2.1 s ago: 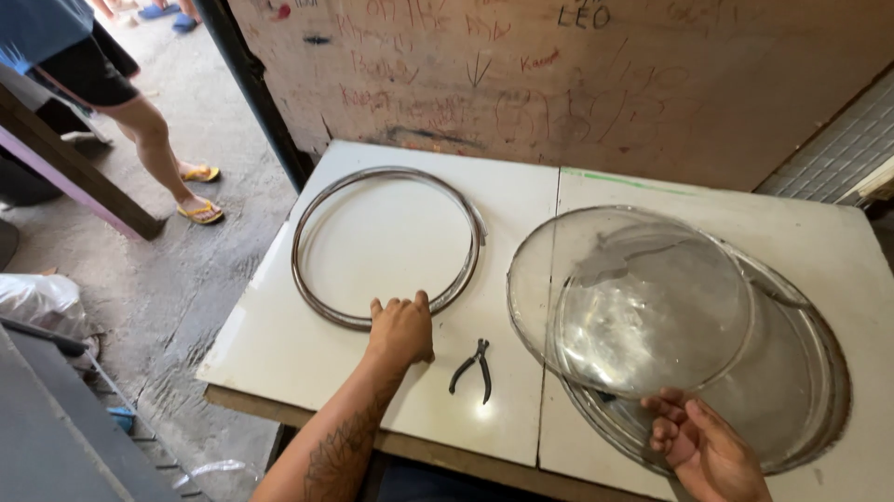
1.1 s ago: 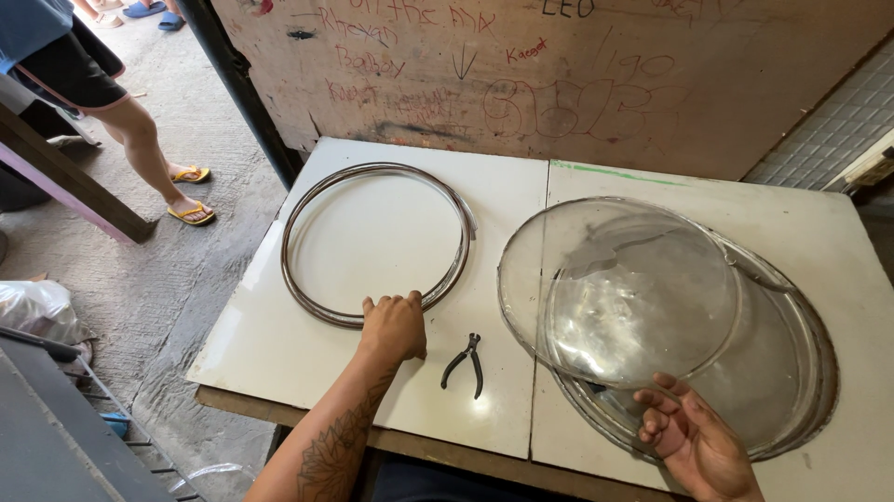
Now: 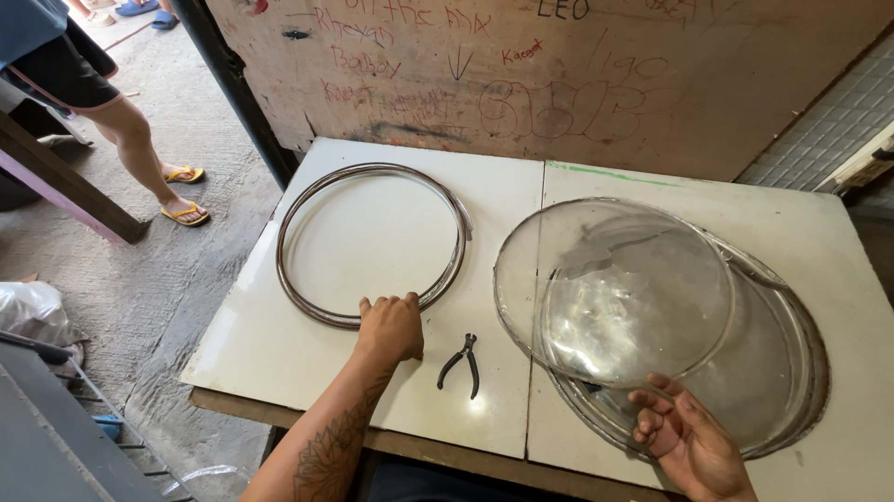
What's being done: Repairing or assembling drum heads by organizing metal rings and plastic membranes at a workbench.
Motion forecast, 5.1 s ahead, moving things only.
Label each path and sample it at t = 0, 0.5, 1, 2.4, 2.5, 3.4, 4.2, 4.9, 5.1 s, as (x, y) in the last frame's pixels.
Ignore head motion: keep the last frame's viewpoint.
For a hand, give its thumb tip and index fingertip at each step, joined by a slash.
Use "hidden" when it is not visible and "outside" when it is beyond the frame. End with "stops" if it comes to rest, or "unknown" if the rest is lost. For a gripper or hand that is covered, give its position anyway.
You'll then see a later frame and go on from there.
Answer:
left hand: (410, 345)/(407, 312) (409, 348)/(407, 314) (408, 345)/(407, 313) (410, 346)/(407, 313) (413, 349)/(407, 311) (412, 347)/(407, 313) (371, 243)/(334, 208) (442, 323)/(434, 298) (488, 331)/(480, 305)
right hand: (682, 394)/(651, 381) (683, 394)/(652, 379) (684, 395)/(652, 379) (682, 395)/(650, 379) (682, 396)/(651, 379) (682, 392)/(651, 377) (682, 394)/(652, 378) (668, 400)/(644, 383) (660, 396)/(641, 384)

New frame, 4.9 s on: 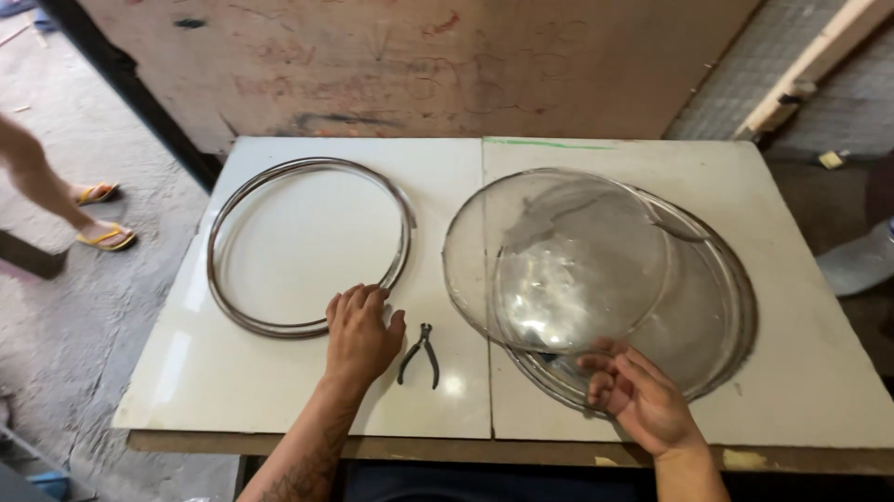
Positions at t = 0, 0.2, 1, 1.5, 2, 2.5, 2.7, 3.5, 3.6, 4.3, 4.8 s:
thin split silver ring: (557, 261) (557, 261) (554, 256) (564, 222) (546, 260) (555, 275) (485, 270) (502, 266) stops
clear round plastic membrane: (557, 261) (557, 261) (551, 255) (561, 222) (542, 258) (543, 272) (565, 305) (633, 434) (624, 423) (721, 410) (736, 323)
left hand: (395, 317)/(385, 293) (443, 318)/(432, 294) (464, 298)/(452, 289) (463, 285)/(456, 266) (455, 273)/(454, 282) (461, 291)/(462, 313) (388, 268)/(405, 297) (493, 361)/(494, 385) (504, 377)/(507, 389) (388, 295)/(373, 299) (455, 321)/(456, 296)
right hand: (620, 359)/(597, 346) (613, 356)/(595, 347) (649, 272)/(685, 264) (667, 298)/(682, 275) (674, 304)/(678, 293) (649, 331)/(654, 325) (698, 336)/(700, 328) (794, 418)/(782, 393) (776, 403)/(770, 386) outside/(893, 414) (851, 407)/(840, 395)

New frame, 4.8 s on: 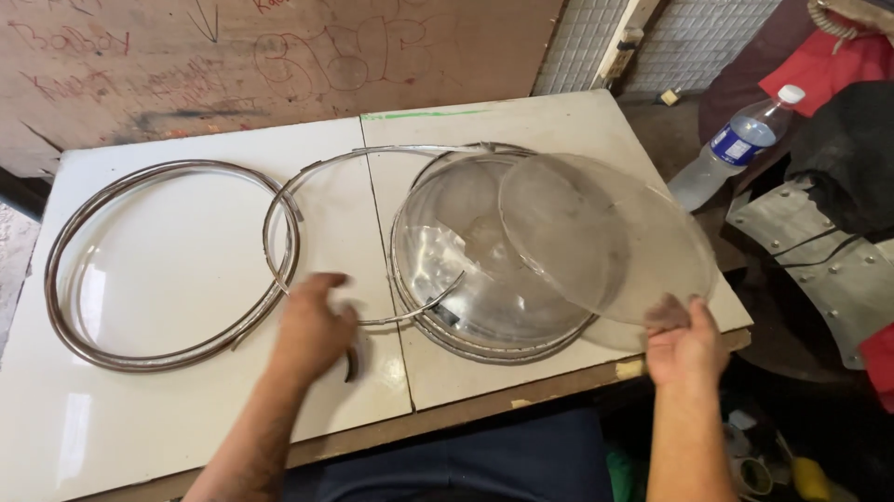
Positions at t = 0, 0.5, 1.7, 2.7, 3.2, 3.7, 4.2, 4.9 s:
thin split silver ring: (380, 234) (371, 231) (333, 259) (347, 273) (336, 277) (333, 276) (333, 276) (330, 266)
clear round plastic membrane: (608, 252) (579, 240) (576, 233) stops
left hand: (348, 306)/(346, 281) (374, 327)/(388, 316) (314, 364)/(317, 353) (353, 386)/(353, 378) (358, 396)/(356, 386) (268, 379)/(258, 363) (359, 357)/(355, 342) (218, 276)/(215, 305)
right hand: (697, 302)/(690, 295) (638, 274)/(656, 268) (457, 253)/(453, 230) (478, 249)/(468, 250) (474, 248)/(462, 249) (432, 328)/(426, 319) (470, 215)/(452, 239) (450, 224)/(437, 220)

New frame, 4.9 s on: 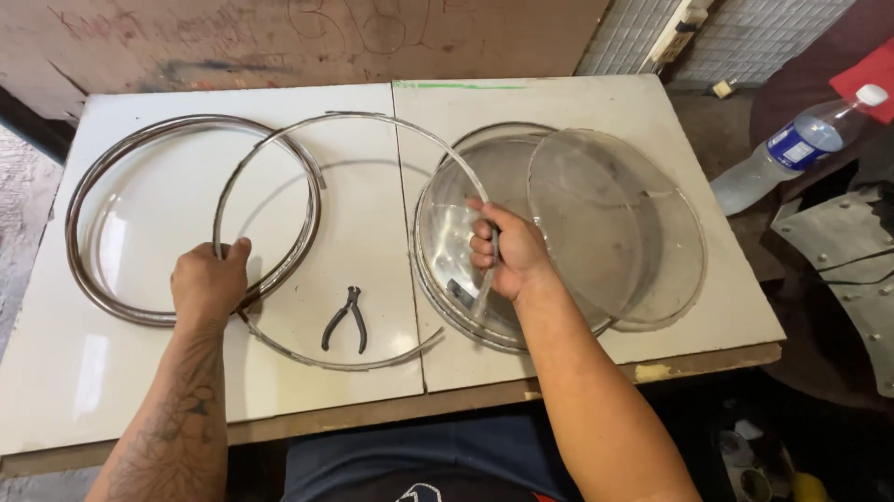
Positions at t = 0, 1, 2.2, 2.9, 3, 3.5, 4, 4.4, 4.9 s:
thin split silver ring: (355, 240) (373, 280) (387, 267) (388, 268) (391, 267) (332, 189) (470, 194) (479, 201) (478, 203)
left hand: (241, 239)/(235, 268) (202, 257)/(231, 279) (288, 309)/(274, 289) (427, 386)/(418, 388) (431, 384)/(420, 375) (376, 331)/(365, 321) (316, 274)/(305, 253) (264, 299)/(256, 289) (272, 296)/(259, 292)
right hand: (483, 207)/(470, 202) (548, 235)/(539, 212) (519, 226)/(502, 227) (517, 232)/(501, 226) (515, 232)/(501, 223) (474, 225)/(475, 214) (593, 214)/(585, 206) (598, 218)/(591, 220) (594, 224)/(589, 225)

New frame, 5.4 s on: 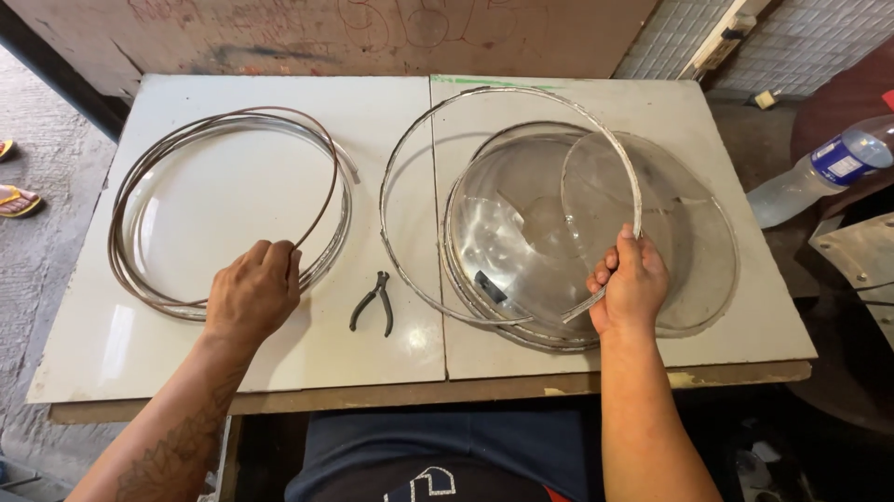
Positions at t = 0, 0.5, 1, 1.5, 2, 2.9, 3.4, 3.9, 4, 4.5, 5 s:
bundle of metal rings: (229, 213) (224, 218) (219, 211) (224, 213) (285, 174) (280, 174) (293, 200) (259, 174) (239, 161) stops
thin split silver ring: (510, 205) (510, 209) (508, 212) (503, 213) (425, 203) (319, 205) (308, 207) (269, 174) (250, 164) (250, 174) (250, 174)
clear round plastic membrane: (648, 230) (648, 230) (648, 230) (648, 230) (648, 230) (648, 230) (648, 230) (648, 230) (648, 230) (647, 232) (596, 258)
left hand: (295, 256)/(286, 256) (305, 279)/(294, 268) (293, 269)/(279, 256) (310, 273)/(294, 260) (371, 193)/(342, 191) (356, 238)/(343, 238) (369, 299)/(341, 279) (281, 263)/(292, 251) (259, 261)/(263, 243) (393, 266)/(388, 246) (454, 285)/(438, 278)
right hand: (627, 232)/(621, 231) (628, 236)/(624, 240) (625, 235)/(621, 241) (620, 234)/(618, 237) (527, 201)/(526, 208) (376, 247)/(429, 240) (396, 238)/(421, 230) (434, 322)/(436, 298) (486, 334)/(484, 310) (688, 310)/(678, 322) (629, 373)/(636, 402)

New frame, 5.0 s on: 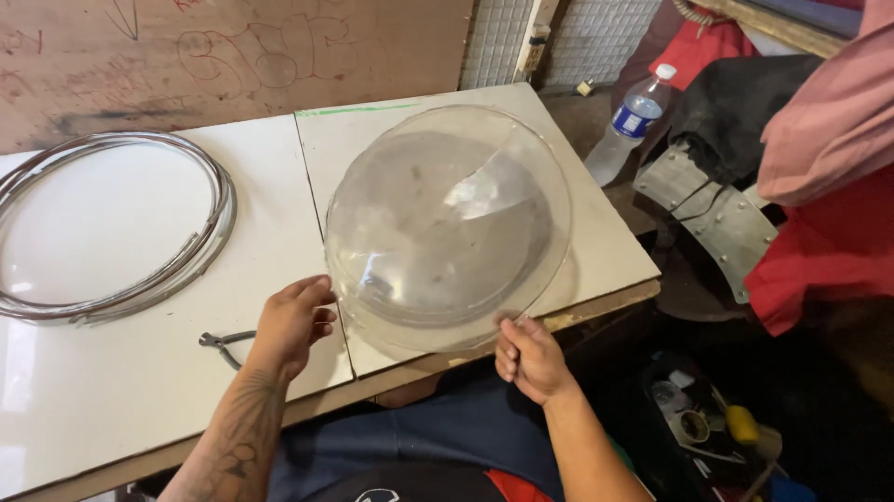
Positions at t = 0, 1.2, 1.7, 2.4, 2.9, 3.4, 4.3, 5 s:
clear round plastic membrane: (448, 229) outside outside hidden hidden hidden hidden hidden
clear drum head with black label: (432, 234) (432, 234) (432, 234) (432, 234) (432, 234) (432, 234) (425, 221) (365, 228)
left hand: (328, 282)/(319, 284) outside outside (252, 430)/(247, 420) outside outside (356, 252)/(328, 256) (272, 236)/(273, 243)
right hand: (502, 319)/(513, 342) (364, 333)/(361, 321) (391, 328)/(388, 319) (441, 335)/(439, 322) (454, 331)/(448, 325) (460, 319)/(455, 312) (512, 257)/(535, 258) (510, 266)/(522, 261)

